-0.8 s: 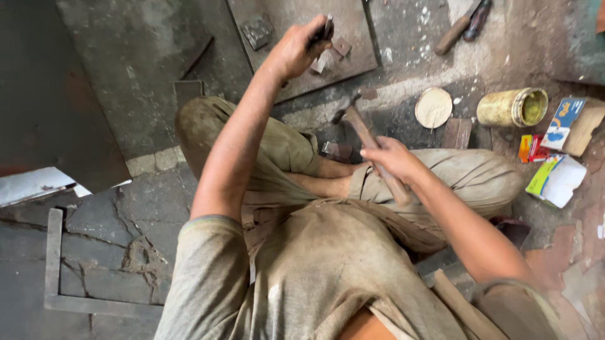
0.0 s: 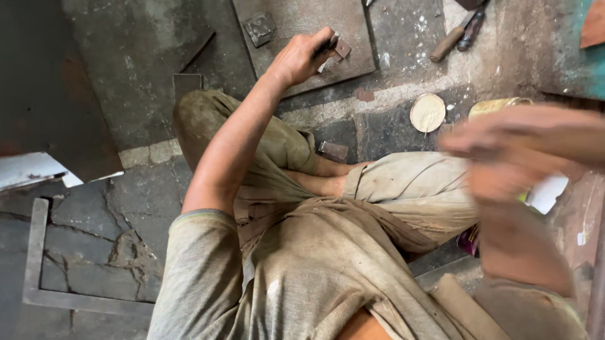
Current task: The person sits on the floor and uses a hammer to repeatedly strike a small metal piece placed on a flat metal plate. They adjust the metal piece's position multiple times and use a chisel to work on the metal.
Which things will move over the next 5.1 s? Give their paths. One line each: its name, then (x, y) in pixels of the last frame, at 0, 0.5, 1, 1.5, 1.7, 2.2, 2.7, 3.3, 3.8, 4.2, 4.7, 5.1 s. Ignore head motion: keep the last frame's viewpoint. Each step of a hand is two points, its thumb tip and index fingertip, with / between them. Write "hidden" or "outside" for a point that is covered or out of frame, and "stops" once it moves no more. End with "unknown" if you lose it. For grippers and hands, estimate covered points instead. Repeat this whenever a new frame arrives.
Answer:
wooden-handled hammer: (558, 134) (551, 96) (410, 71) (350, 66) (327, 65) (346, 145) (342, 157) stops
thin steel chisel: (328, 43) (326, 44) (326, 42) (286, 26) (281, 27) (290, 31) (334, 73) (261, 48) (251, 48) (265, 27) (277, 33) (279, 34)
small square metal piece: (325, 64) (325, 64) (325, 64) (292, 52) (291, 45) (293, 47) (340, 92) (341, 46) stops
small square metal piece: hidden hidden hidden hidden hidden hidden hidden hidden outside (326, 51) (314, 61) (315, 62)
left hand: (333, 50)/(327, 40) (331, 49)/(323, 40) (332, 50)/(324, 41) (294, 32)/(287, 18) (290, 35)/(282, 26) (288, 44)/(282, 27) (337, 91)/(330, 82) (270, 42)/(268, 41) (248, 40)/(252, 33) (263, 24)/(254, 17) (281, 30)/(270, 23) (282, 31)/(272, 25)
right hand: (452, 127)/(443, 120) (467, 117)/(455, 112) (407, 109)/(408, 118) (358, 105)/(361, 115) (332, 98)/(343, 102) (350, 150)/(349, 166) (342, 99)/(341, 94) (364, 27)/(367, 28) outside (338, 54)/(339, 51) (323, 63)/(324, 60) (324, 63)/(325, 60)

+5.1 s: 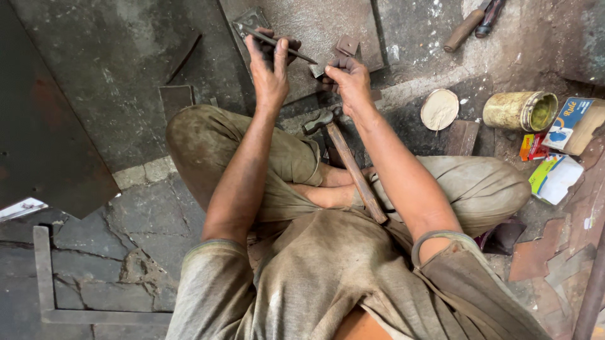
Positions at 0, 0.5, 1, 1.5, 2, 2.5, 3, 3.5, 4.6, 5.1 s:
wooden-handled hammer: (351, 165) (351, 165) (380, 141) (579, 150) (547, 90) (508, 97) (406, 75) (336, 64) (352, 171) (352, 171)
thin steel chisel: (279, 44) (322, 57) (351, 88) (328, 95) (317, 93) (323, 94) (314, 55) (303, 35) (283, 137) (283, 137)
small square metal piece: (347, 44) (347, 44) (347, 44) (347, 44) (347, 44) (347, 44) (347, 44) (347, 44) hidden (350, 79)
small square metal piece: (319, 69) (322, 71) (322, 71) (322, 71) (322, 71) (322, 71) (313, 46) (301, 42) (286, 37) (329, 84)
rusty punched metal square: (344, 50) (344, 50) (344, 50) (344, 50) (344, 50) (344, 50) (344, 50) (344, 50) hidden (347, 82)
left hand: (282, 42)/(271, 35) (320, 52)/(313, 36) (335, 57)/(324, 47) (334, 61)/(323, 50) (330, 61)/(321, 50) (330, 61)/(319, 50) (320, 31)/(311, 20) (303, 21)/(289, 13) (291, 37)/(283, 34) (328, 73)/(336, 68)
right hand: (328, 68)/(330, 64) (349, 98)/(356, 90) (378, 170)/(385, 161) (494, 176)/(480, 166) (500, 148)/(478, 134) (458, 140)/(453, 138) (404, 120)/(409, 124) (343, 91)/(355, 96) (338, 66)/(339, 47) (359, 78)/(359, 65)

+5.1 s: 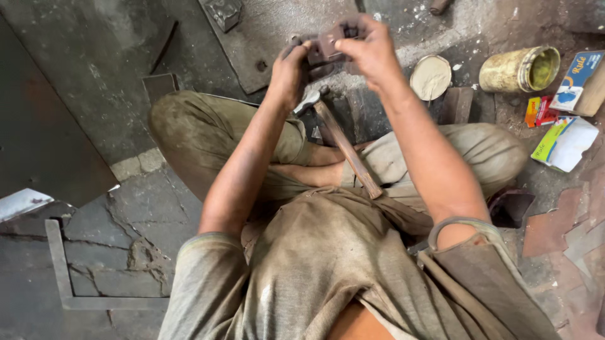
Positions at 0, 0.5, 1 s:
small square metal piece: (330, 43) (294, 80) (270, 87)
small square metal piece: (313, 53) (289, 83) (268, 89)
rusty punched metal square: (328, 47) (296, 84) (273, 89)
left hand: (306, 40)/(316, 33) (280, 68)/(288, 68) (256, 64)/(270, 76)
right hand: (340, 42)/(339, 26) (371, 54)/(374, 38) (352, 77)/(355, 56)

